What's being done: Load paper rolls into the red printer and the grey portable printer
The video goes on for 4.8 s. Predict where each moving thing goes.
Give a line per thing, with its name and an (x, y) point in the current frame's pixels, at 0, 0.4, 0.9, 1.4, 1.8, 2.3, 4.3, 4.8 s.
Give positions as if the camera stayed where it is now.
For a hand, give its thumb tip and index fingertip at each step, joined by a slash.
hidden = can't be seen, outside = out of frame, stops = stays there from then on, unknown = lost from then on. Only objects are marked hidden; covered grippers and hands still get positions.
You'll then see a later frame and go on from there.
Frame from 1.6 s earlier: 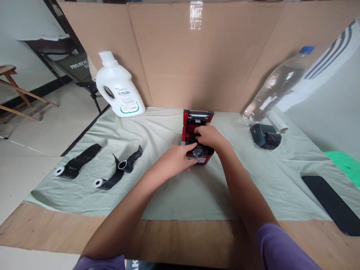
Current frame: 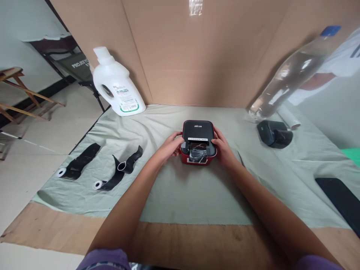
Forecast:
red printer with black lid: (198, 143) (199, 142) (130, 115) (127, 119) stops
dark grey portable printer: (274, 134) (274, 134) (274, 134) (274, 134) (267, 133) (262, 141) (201, 151) (201, 151)
left hand: (184, 141)/(185, 135) (183, 146)/(185, 137) (112, 113)/(118, 114) (100, 110)/(106, 108) (189, 188)/(198, 174) (205, 208)/(213, 186) unknown
right hand: (211, 140)/(209, 125) (203, 163)/(209, 140) (136, 126)/(140, 107) (141, 132)/(145, 118) (262, 124)/(272, 121) (251, 135)/(261, 131) unknown

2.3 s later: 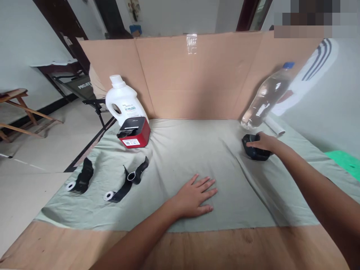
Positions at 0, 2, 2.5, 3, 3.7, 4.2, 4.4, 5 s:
dark grey portable printer: (256, 148) (203, 159) stops

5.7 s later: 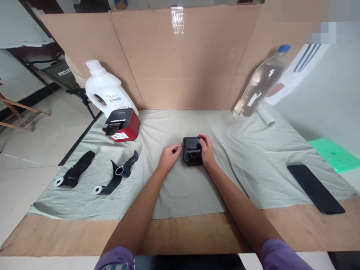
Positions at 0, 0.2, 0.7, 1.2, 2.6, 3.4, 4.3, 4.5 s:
left hand: (181, 148)/(183, 146) (181, 149)/(183, 148) (179, 147)/(180, 148) (179, 154)/(182, 145) (180, 154)/(183, 147) (179, 153)/(183, 147) (179, 149)/(183, 138) (179, 149)/(182, 138)

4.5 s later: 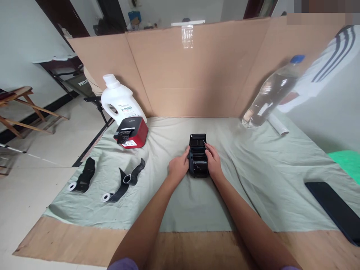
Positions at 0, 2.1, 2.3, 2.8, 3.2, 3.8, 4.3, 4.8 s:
dark grey portable printer: (198, 157) hidden (198, 157) (198, 157) (199, 157) (201, 165) (200, 165) (200, 162)
black paper roll with white end: (113, 197) (113, 197) (113, 197) (107, 200) (104, 176) (185, 148) (189, 149) (198, 149)
right hand: (207, 150)/(204, 144) (130, 168)/(125, 161) (120, 188)/(114, 183) (112, 198)/(110, 199) (98, 184)/(101, 180) (188, 146)/(190, 139) (191, 145)/(190, 143) (203, 145)/(203, 143)

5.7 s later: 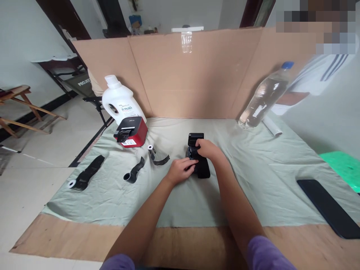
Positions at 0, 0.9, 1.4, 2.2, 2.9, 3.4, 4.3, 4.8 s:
dark grey portable printer: (198, 160) (197, 155) (196, 161) (197, 161) (197, 163) (209, 156) (269, 145) (271, 145)
black paper roll with white end: (195, 153) (199, 161) (198, 166) hidden hidden hidden hidden hidden
left hand: (194, 165)/(198, 162) (193, 171)/(203, 168) (193, 174)/(201, 171) (184, 162)/(193, 153) (188, 170)/(190, 149) (204, 167)/(202, 137) (260, 157)/(260, 130) (263, 156)/(261, 129)
right hand: (200, 150)/(195, 148) (201, 139)/(200, 135) (203, 149)/(201, 144) (200, 156)/(200, 146) (207, 169)/(204, 155) (213, 163)/(211, 144) (262, 155)/(268, 140) (265, 155)/(270, 141)

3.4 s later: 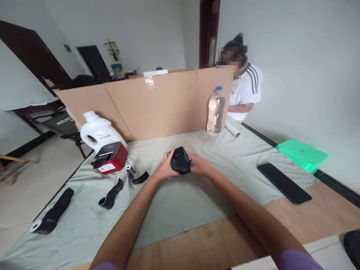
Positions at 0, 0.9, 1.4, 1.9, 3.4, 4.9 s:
red printer with black lid: (111, 158) (111, 158) (111, 158) (111, 158) (167, 153) (173, 163)
dark grey portable printer: (181, 160) (228, 142) (230, 142) (224, 142) stops
left hand: (181, 173)/(175, 146) (227, 154)/(222, 132) (229, 153)/(222, 132) (170, 178)/(171, 165) (151, 157)/(154, 147) (161, 172)/(159, 158)
right hand: (187, 167)/(183, 151) (228, 151)/(230, 139) (229, 151)/(231, 139) (231, 146)/(232, 135) (163, 171)/(174, 145) unknown

